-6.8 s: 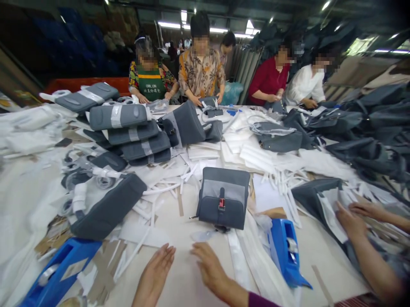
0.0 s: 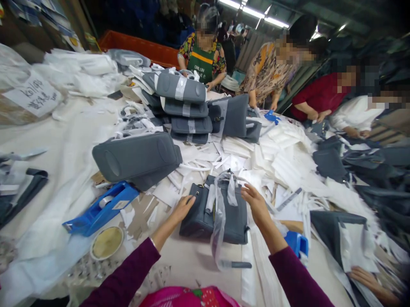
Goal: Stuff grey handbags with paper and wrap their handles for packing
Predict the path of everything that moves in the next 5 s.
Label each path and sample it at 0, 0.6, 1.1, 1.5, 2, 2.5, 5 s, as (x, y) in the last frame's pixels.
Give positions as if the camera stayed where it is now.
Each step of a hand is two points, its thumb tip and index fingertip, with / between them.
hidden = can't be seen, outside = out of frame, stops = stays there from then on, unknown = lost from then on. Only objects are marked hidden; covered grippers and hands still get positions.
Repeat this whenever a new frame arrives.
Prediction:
grey handbag with gold zipper and long straps: (215, 213) (222, 218) (224, 219) (228, 214) (232, 217) (252, 265) (227, 215)
left hand: (194, 200)/(194, 197) (203, 204)/(201, 202) (200, 211)/(203, 216) (214, 237)/(202, 230) (216, 228)/(212, 212) (273, 253)/(265, 237) unknown
right hand: (243, 194)/(244, 186) (243, 216)/(240, 213) (239, 213)/(239, 213) (259, 202)/(261, 197) (269, 194)/(262, 192) (231, 202)/(231, 203) (251, 202)/(247, 197)

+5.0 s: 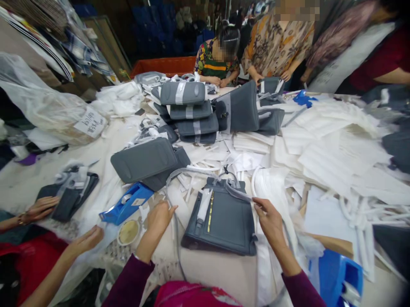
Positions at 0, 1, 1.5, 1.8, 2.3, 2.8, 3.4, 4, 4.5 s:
grey handbag with gold zipper and long straps: (221, 218) (207, 224) (210, 227) (216, 209) (213, 223) (218, 222) (227, 230) (229, 230) (219, 227)
right hand: (255, 206)/(252, 200) (213, 200)/(217, 186) (218, 199)/(214, 199) (215, 199)/(214, 201) (218, 201)/(216, 199) (226, 197)/(223, 192) outside outside (328, 291)/(330, 302)

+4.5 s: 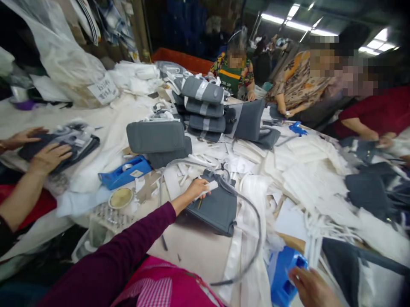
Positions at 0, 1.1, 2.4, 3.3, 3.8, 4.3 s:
left hand: (210, 190)/(211, 189) (209, 192)/(210, 193) (213, 190)/(214, 185) (211, 181)/(206, 180) (210, 180)/(205, 178) (205, 185)/(205, 180)
right hand: (284, 263)/(284, 271) (208, 186)/(205, 185) (212, 188)/(214, 191) (258, 198)/(254, 194) (295, 185)/(303, 177) (327, 170)/(329, 165)

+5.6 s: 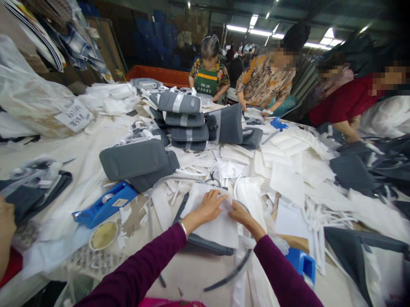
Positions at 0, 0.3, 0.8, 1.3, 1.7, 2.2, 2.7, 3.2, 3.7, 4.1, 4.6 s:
grey handbag with gold zipper and long straps: (205, 226) (205, 226) (203, 225) (197, 227) (198, 235) (195, 248) (212, 236) (215, 229) (212, 223) (209, 224) (212, 219)
left hand: (220, 211)/(228, 199) (218, 218)/(224, 202) (216, 220)/(222, 206) (214, 217)/(221, 205) (215, 216)/(220, 204) (234, 225)/(239, 231) (175, 162)/(173, 162) (186, 120)/(184, 120) (186, 119)/(182, 119) (176, 121)/(172, 119) (195, 152)/(194, 148)
right hand: (234, 212)/(225, 203) (238, 203)/(231, 198) (237, 174)/(240, 180) (235, 163)/(234, 161) (225, 178)/(222, 181) (220, 172)/(214, 179) (230, 189)/(222, 183) (227, 188)/(224, 186) (221, 191)/(223, 188) (218, 194)/(220, 190) (219, 186)/(219, 186)

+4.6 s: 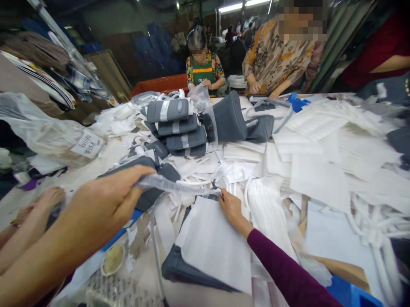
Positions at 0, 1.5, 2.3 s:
grey handbag with gold zipper and long straps: (205, 252) outside outside
left hand: (144, 186)/(155, 174) (207, 289)/(213, 269) outside
right hand: (221, 198)/(221, 197) outside outside

